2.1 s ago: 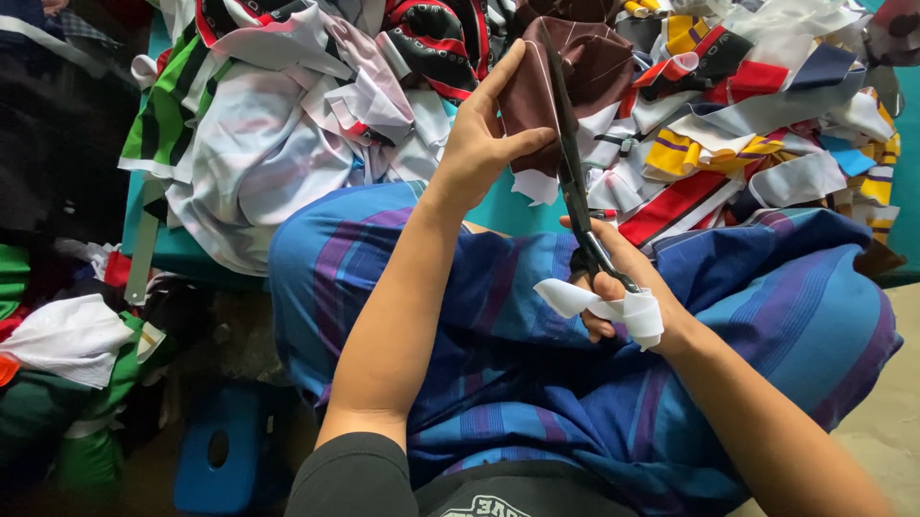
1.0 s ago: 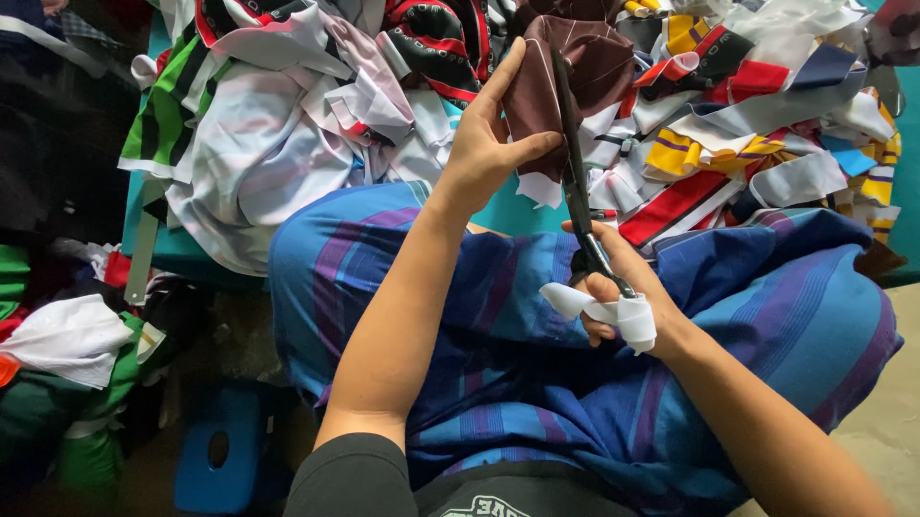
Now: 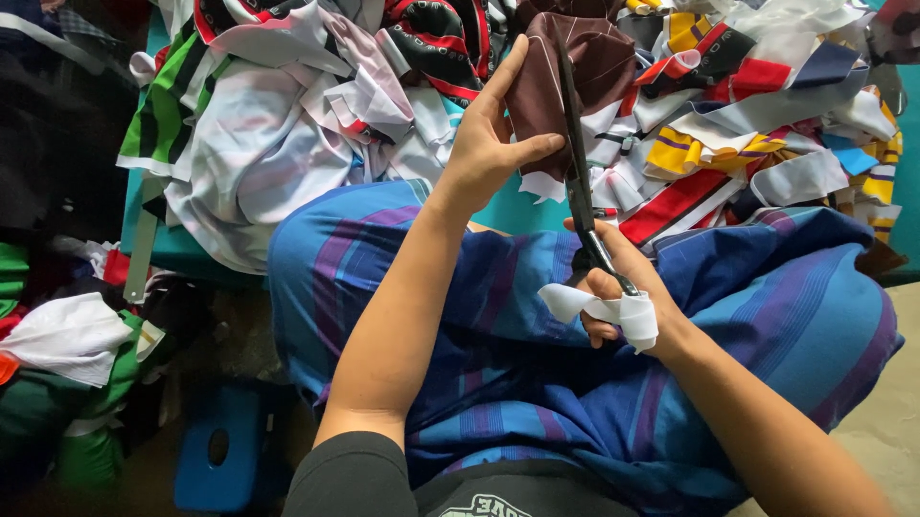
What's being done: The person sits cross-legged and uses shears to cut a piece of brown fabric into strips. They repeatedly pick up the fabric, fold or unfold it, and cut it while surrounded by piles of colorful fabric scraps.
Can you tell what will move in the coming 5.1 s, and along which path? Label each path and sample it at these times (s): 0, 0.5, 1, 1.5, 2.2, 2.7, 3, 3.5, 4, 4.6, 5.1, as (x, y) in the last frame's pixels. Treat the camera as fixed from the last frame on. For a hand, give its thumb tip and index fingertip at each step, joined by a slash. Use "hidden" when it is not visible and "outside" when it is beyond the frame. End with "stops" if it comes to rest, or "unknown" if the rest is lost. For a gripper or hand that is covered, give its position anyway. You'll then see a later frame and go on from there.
black-handled shears: (581, 198) (582, 196) (582, 193) (588, 191) (596, 187) (596, 186) (596, 184) (600, 184) (600, 183) (592, 190) (705, 222)
left hand: (564, 141)/(525, 41) (566, 144)/(529, 42) (551, 123)/(530, 44) (563, 152)/(538, 48) (579, 160)/(548, 58) (583, 163)/(550, 57) (583, 168)/(550, 61) (586, 175)/(554, 65) (590, 176)/(555, 67) (535, 113)/(535, 83) (516, 118)/(531, 98)
right hand: (571, 275)/(562, 223) (582, 260)/(568, 218) (581, 261)/(571, 219) (586, 268)/(573, 222) (589, 256)/(582, 214) (586, 254)/(579, 212) (586, 274)/(579, 215) (584, 264)/(583, 215) (582, 259)/(581, 213) (589, 278)/(589, 218) (669, 288)/(712, 214)

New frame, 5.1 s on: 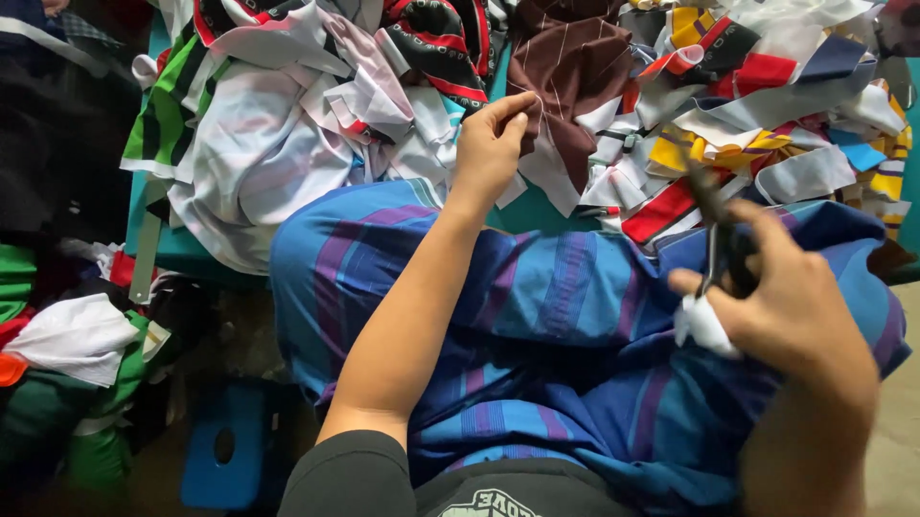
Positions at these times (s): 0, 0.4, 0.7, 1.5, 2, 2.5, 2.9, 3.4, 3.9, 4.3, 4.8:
black-handled shears: (714, 218) (659, 110) (625, 60) (697, 67) (725, 71) (744, 68) (757, 85) (903, 67) (797, 76) (695, 71) (590, 103)
brown fabric with thin white lines: (566, 83) (565, 81) (561, 76) (572, 82) (587, 72) (587, 72) (572, 85) stops
left hand: (520, 115)/(536, 95) (538, 130)/(563, 112) (567, 146)/(572, 140) (577, 161)/(560, 134) (698, 266)/(692, 204) (640, 154)/(637, 123) (548, 126)/(510, 143) (556, 126)/(537, 143) (557, 117)/(535, 132) (561, 128)/(543, 126) (566, 115)/(565, 123)
right hand: (678, 286)/(721, 210) (656, 200)/(688, 121) (608, 142)/(641, 92) (662, 150)/(711, 85) (684, 83)/(672, 100) (713, 65)/(703, 90) (730, 158)/(773, 135) (797, 81)/(882, 40) (769, 165)/(794, 125) (644, 136)/(687, 107) (550, 163)/(579, 145)

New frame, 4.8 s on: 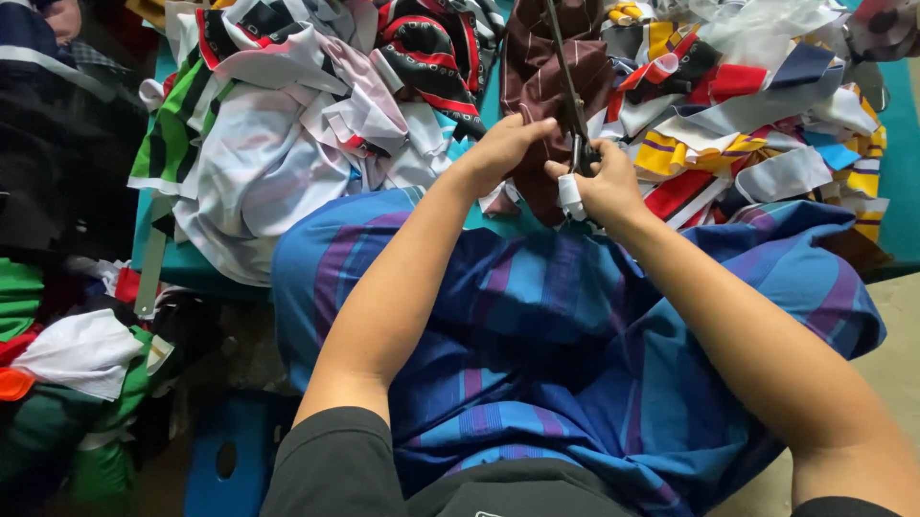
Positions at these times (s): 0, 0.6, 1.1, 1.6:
black-handled shears: (574, 112) (669, 70) (671, 78) (663, 82)
brown fabric with thin white lines: (552, 92) (562, 112) stops
left hand: (552, 124)/(551, 132) (555, 127)/(549, 107) (531, 113)/(553, 133) (232, 39)/(221, 40)
right hand: (537, 169)/(565, 152) (623, 124)/(655, 97) (626, 123)/(652, 103) (618, 125)/(635, 114)

